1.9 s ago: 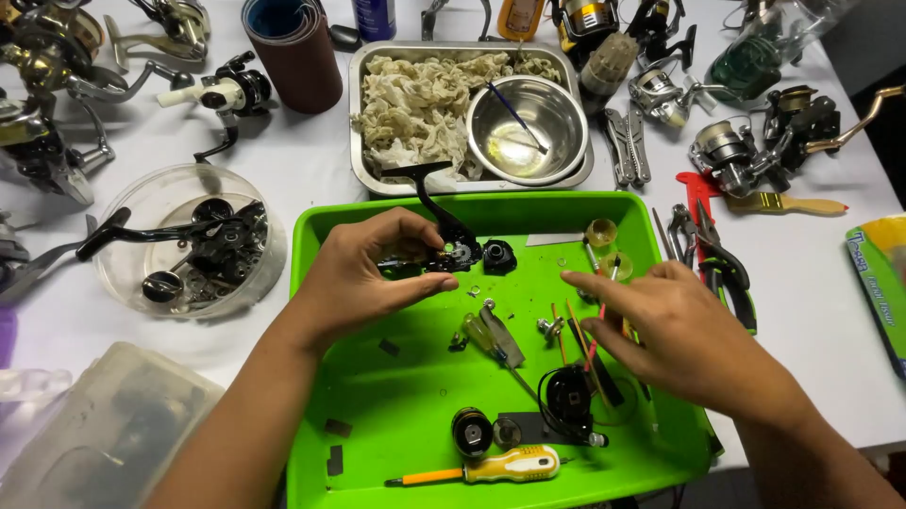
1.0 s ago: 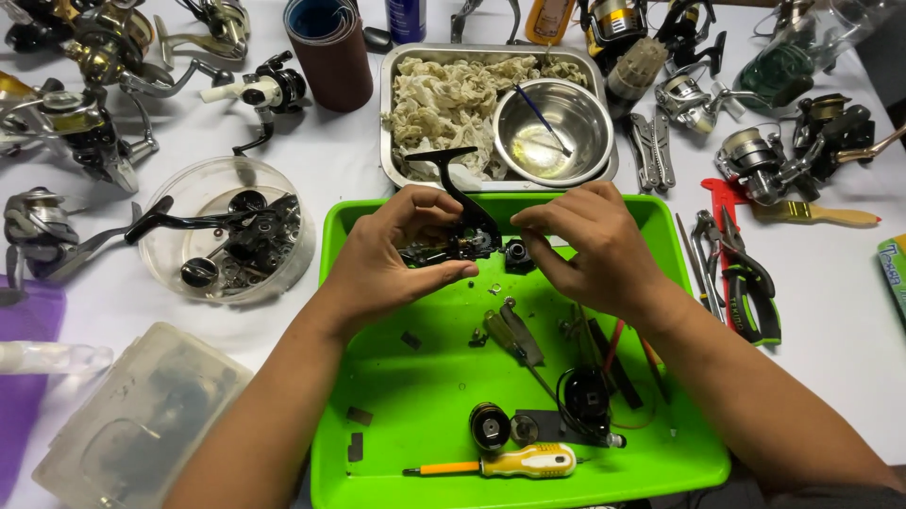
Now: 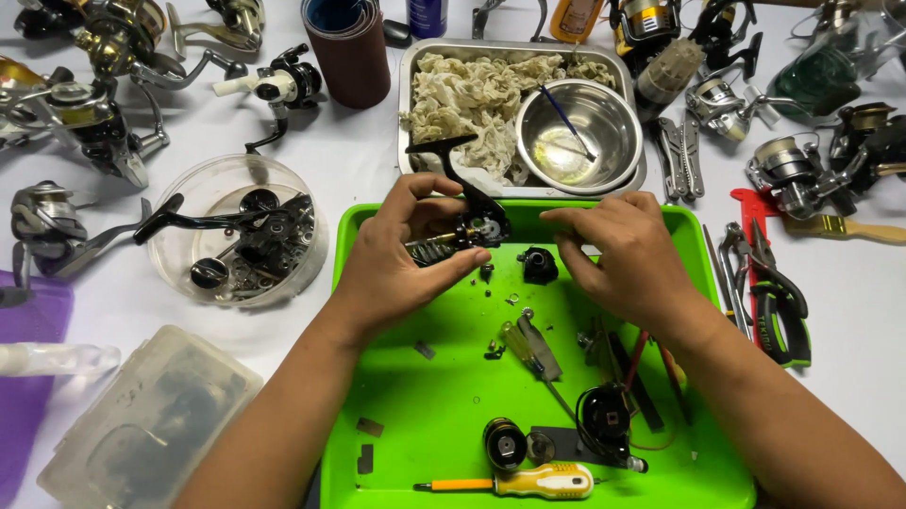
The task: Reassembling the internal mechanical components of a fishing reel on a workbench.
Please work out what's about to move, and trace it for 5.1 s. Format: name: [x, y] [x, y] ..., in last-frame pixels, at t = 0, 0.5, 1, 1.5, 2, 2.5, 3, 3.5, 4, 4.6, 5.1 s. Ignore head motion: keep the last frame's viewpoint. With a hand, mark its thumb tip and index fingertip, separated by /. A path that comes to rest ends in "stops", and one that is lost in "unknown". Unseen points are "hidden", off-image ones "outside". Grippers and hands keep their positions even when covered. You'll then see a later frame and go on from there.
black fishing reel body: [478, 221] [464, 206] [463, 211] [478, 228] [490, 242] [499, 257] [501, 258] [503, 259] [473, 327] [468, 313] [473, 308]
silver drive gear with shaft: [589, 341] [589, 341] [589, 341] [589, 341] [589, 341] [594, 342] [579, 298] [574, 302] [578, 308] [576, 289] [549, 264]
left hand: [482, 256]/[456, 189] [470, 237]/[437, 181] [466, 241]/[445, 187] [480, 258]/[464, 199] [489, 277]/[477, 215] [496, 293]/[488, 246] [497, 294]/[491, 252] [499, 297]/[493, 252] [466, 368]/[474, 328] [459, 357]/[457, 308] [552, 300]/[550, 234]
right hand: [559, 235]/[547, 220] [546, 255]/[531, 237] [636, 181]/[626, 157] [637, 209]/[622, 182] [634, 234]/[617, 205] [612, 362]/[593, 334] [583, 314]/[590, 307] [582, 314]/[586, 300] [589, 311]/[580, 289] [582, 301]/[582, 282] [564, 272]/[558, 254]

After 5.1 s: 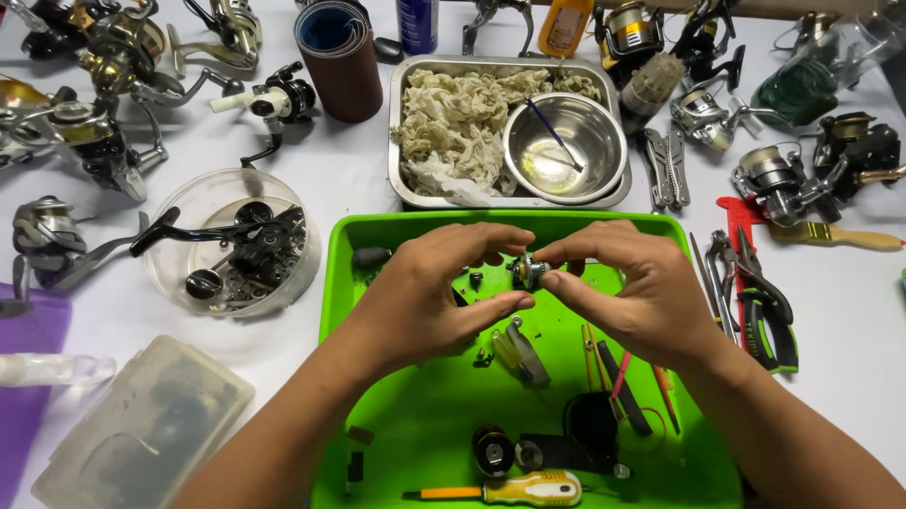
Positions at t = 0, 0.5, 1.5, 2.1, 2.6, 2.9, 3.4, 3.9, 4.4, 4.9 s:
silver drive gear with shaft: [529, 271] [510, 271] [511, 274] [510, 269] [509, 270] [509, 272] [504, 264] [478, 235] stops
left hand: [531, 306]/[528, 242] [511, 296]/[512, 260] [512, 299]/[514, 266] [509, 302]/[509, 260] [510, 304]/[508, 263] [512, 304]/[508, 269] [506, 293]/[506, 261] [482, 259]/[472, 235] stops
right hand: [543, 279]/[538, 262] [518, 285]/[518, 270] [519, 288]/[524, 277] [530, 278]/[536, 268] [524, 278]/[528, 274] [523, 267]/[532, 278] [558, 255]/[570, 268] [598, 230]/[582, 161] [619, 325]/[607, 297] [599, 375]/[596, 353]

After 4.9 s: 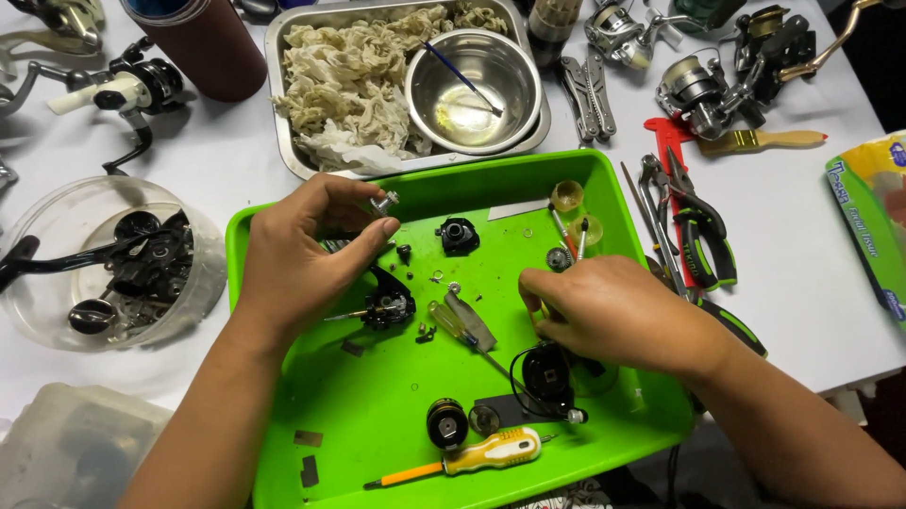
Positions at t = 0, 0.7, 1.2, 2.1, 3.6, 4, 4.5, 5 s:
silver drive gear with shaft: [384, 202] [386, 203] [398, 220] [403, 230] [398, 223] [398, 223] [400, 225] [416, 243]
thin wooden stick: [539, 316] [535, 316] [538, 162] [502, 212] [502, 165] [470, 158] [457, 230] hidden
left hand: [395, 225]/[378, 201] [395, 228]/[378, 203] [405, 245]/[402, 203] [408, 253]/[409, 222] [402, 243]/[401, 216] [405, 248]/[401, 215] [407, 248]/[401, 214] [416, 266]/[413, 226]
right hand: [546, 325]/[541, 304] [561, 318]/[535, 289] [523, 194]/[515, 171] [465, 235]/[492, 218] [467, 207]/[481, 185] [455, 214]/[453, 200] [475, 256]/[471, 216] [423, 251]/[428, 235]

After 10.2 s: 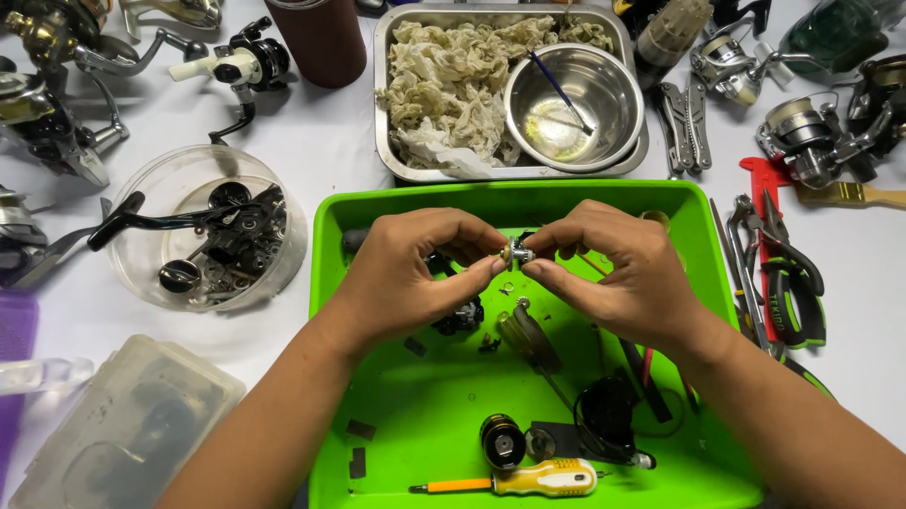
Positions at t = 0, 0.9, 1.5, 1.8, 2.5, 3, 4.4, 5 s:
silver drive gear with shaft: [515, 254] [525, 262] [529, 241] [522, 244] [525, 254] [527, 257] [519, 259] [519, 263]
left hand: [504, 264]/[505, 251] [516, 275]/[527, 248] [517, 276]/[510, 205] [511, 268]/[516, 236] [507, 267]/[517, 252] [513, 271]/[517, 257] [509, 274]/[517, 256] [508, 273]/[513, 263]
right hand: [524, 266]/[528, 246] [518, 288]/[515, 245] [534, 261]/[528, 228] [523, 267]/[522, 232] [518, 281]/[530, 238] stops

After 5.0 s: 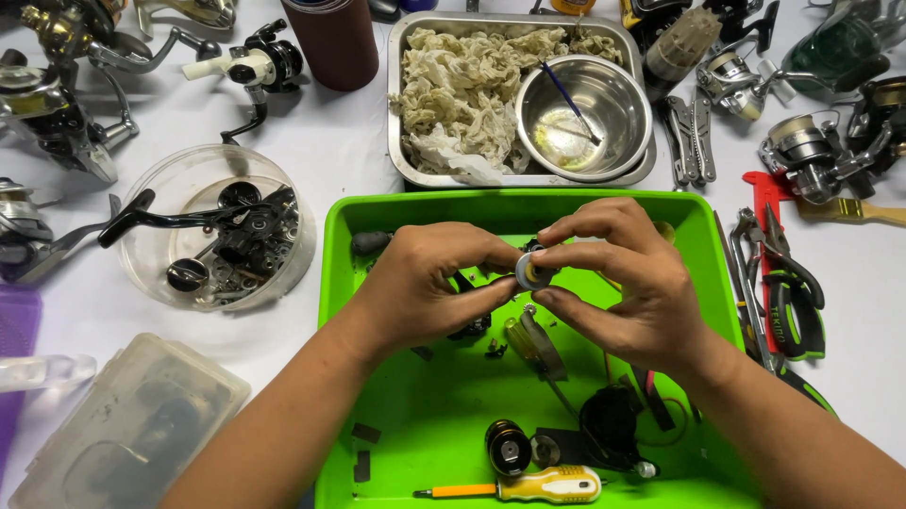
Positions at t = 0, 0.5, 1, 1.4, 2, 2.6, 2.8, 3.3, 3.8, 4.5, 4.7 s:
right hand: [534, 292]/[538, 260] [534, 293]/[538, 263] [533, 293]/[539, 263] [533, 296]/[534, 240] [536, 296]/[530, 260] [535, 298]/[539, 264] [534, 299]/[532, 261] [536, 299]/[539, 266] [535, 301]/[534, 267] [546, 304]/[529, 264] [552, 284]/[537, 258]

